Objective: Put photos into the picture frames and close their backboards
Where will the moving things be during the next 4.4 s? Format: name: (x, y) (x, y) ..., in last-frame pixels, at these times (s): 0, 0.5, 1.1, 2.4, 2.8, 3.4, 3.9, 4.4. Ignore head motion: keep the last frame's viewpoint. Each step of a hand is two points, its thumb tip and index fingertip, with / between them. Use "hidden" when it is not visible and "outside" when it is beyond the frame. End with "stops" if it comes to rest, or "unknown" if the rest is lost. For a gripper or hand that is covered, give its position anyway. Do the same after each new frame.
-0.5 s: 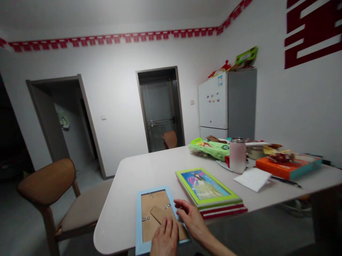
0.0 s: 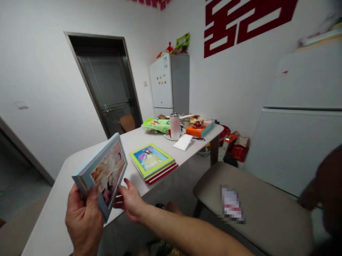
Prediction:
light blue picture frame: (103, 176) (152, 154) (147, 159) (35, 193) (35, 193) (89, 172) (93, 187) (111, 221)
brown backboard with stand (blue frame's): hidden hidden hidden hidden hidden hidden (95, 192) (113, 215)
pink couple photo with paper backing: (107, 175) (152, 153) (146, 158) (50, 192) (50, 192) (86, 171) hidden hidden
left hand: (93, 183)/(84, 174) (144, 170)/(142, 168) (144, 179)/(139, 168) (69, 169)/(52, 148) (50, 158)/(75, 172) (86, 187)/(93, 192) (98, 219)/(94, 198) unknown
right hand: (117, 184)/(118, 180) (161, 150)/(158, 148) (161, 154)/(160, 160) (72, 169)/(83, 136) (86, 151)/(85, 170) (98, 187)/(96, 183) (103, 173)/(102, 167) (125, 198)/(118, 193)

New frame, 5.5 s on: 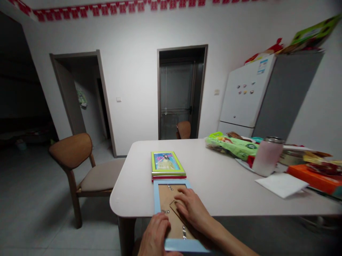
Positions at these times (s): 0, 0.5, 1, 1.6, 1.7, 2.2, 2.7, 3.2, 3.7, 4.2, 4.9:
light blue picture frame: (176, 213) (176, 214) (176, 209) (174, 203) (173, 202) (184, 193) (180, 203) (191, 200) (187, 203) (190, 205) (185, 205)
brown backboard with stand (blue frame's): (174, 212) (170, 215) (173, 208) (174, 202) (174, 200) (155, 195) (139, 200) (133, 200) stops
pink couple photo with paper backing: hidden hidden hidden hidden hidden hidden (179, 202) (183, 195) (158, 195) (161, 203) (157, 179)
left hand: outside/(174, 229) outside/(171, 241) (185, 253)/(170, 234) (177, 241)/(169, 224) (177, 241)/(170, 222) (148, 195)/(145, 187) (127, 199)/(127, 190) (190, 225)/(182, 198) (149, 201)/(148, 190) (147, 217)/(146, 210) (157, 195)/(156, 185)
right hand: (179, 203)/(175, 200) (169, 198)/(167, 197) (175, 194)/(169, 188) (181, 213)/(175, 201) (182, 210)/(175, 198) (168, 198)/(163, 189) (194, 197)/(192, 185) (197, 187)/(197, 174) (201, 193)/(198, 185) (199, 194)/(197, 187) (169, 183)/(167, 178)

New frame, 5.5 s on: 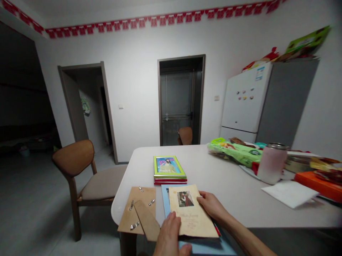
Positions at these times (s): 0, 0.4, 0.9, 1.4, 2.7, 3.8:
light blue picture frame: (190, 219) (190, 219) (190, 219) (190, 219) (187, 214) (185, 212)
brown backboard with stand (blue frame's): (139, 211) (139, 211) (139, 211) (140, 205) (186, 210) (185, 208)
pink couple photo with paper backing: (190, 210) (185, 212) (183, 213) (188, 212) hidden hidden
left hand: (185, 249)/(178, 218) outside/(182, 224) outside/(190, 241) (125, 231)/(128, 211) outside/(186, 228) (187, 255)/(183, 223)
right hand: (198, 199)/(190, 194) (194, 201)/(195, 200) (176, 201)/(172, 198) (141, 234)/(142, 214) (198, 207)/(193, 204) (187, 217)/(179, 211)

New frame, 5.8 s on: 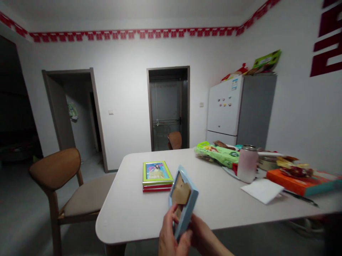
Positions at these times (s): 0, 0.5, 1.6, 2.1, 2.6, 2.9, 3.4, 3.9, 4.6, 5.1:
light blue picture frame: (183, 201) (212, 196) (210, 199) stops
lime green picture frame: (157, 172) (157, 172) (155, 186) (174, 220) (171, 224) (171, 225) (169, 223) stops
brown backboard with stand (green frame's): hidden hidden hidden (173, 216) (170, 221) (170, 222) (169, 221) (169, 214) (166, 224) (167, 222)
photo of woman in yellow dress with paper backing: (156, 171) (156, 171) (155, 185) hidden hidden hidden hidden hidden hidden hidden
left hand: (186, 235)/(181, 213) (202, 216)/(196, 199) (151, 192)/(151, 189) (185, 246)/(189, 226) (197, 253)/(195, 236) outside/(185, 236) (160, 243)/(153, 219) stops
right hand: (188, 206)/(178, 208) (222, 191)/(217, 188) (162, 209)/(159, 200) (184, 203)/(177, 202) (187, 216)/(181, 205) (186, 217)/(180, 207) (182, 210)/(178, 214) (153, 218)/(154, 223) (162, 200)/(159, 199) (162, 203)/(160, 204)

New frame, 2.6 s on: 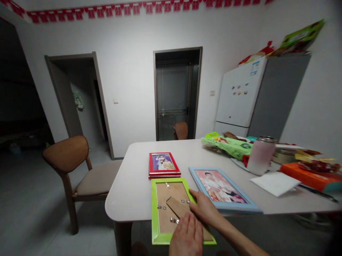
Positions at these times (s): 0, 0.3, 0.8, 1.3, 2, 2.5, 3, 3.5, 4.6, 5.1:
lime green picture frame: (177, 209) (177, 210) (175, 209) (175, 209) (172, 209) (174, 208) (175, 207) (181, 216) (180, 204) (183, 198)
brown backboard with stand (green frame's): (176, 207) (175, 207) (174, 207) (174, 200) (169, 209) (172, 208) (169, 204) (166, 199) (121, 202) (121, 202)
photo of woman in yellow dress with paper backing: hidden hidden hidden hidden hidden hidden hidden hidden (176, 201) (168, 191)
left hand: (203, 236)/(201, 221) (195, 247)/(191, 220) (166, 225)/(159, 204) (166, 223)/(158, 203) (167, 224)/(160, 203) (167, 224)/(160, 203) (167, 220)/(158, 201) (161, 203)/(159, 194) (178, 238)/(173, 214) (180, 216)/(174, 189)
right hand: (193, 203)/(186, 193) (192, 203)/(186, 194) (188, 197)/(184, 201) (159, 203)/(160, 207) (167, 187)/(165, 186) (168, 189)/(165, 190) (176, 208)/(174, 198) (175, 200)/(171, 194) (193, 195)/(192, 183) (184, 187)/(185, 169)

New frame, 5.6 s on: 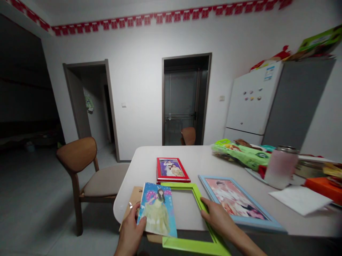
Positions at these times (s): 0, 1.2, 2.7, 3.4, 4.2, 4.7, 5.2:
brown backboard with stand (green frame's): (135, 203) (135, 203) (135, 203) (148, 202) (188, 212) stops
photo of woman in yellow dress with paper backing: (158, 210) (159, 189) (185, 211) (189, 210) hidden hidden hidden
left hand: (143, 216)/(142, 203) (151, 208)/(153, 195) (178, 247)/(177, 220) (139, 226)/(141, 204) (190, 245)/(181, 216) outside/(181, 224) outside/(181, 226)
right hand: (205, 209)/(199, 198) (170, 191)/(167, 188) (189, 199)/(191, 199) (159, 226)/(152, 202) (203, 232)/(192, 218) (199, 209)/(194, 206) (201, 208)/(198, 211)

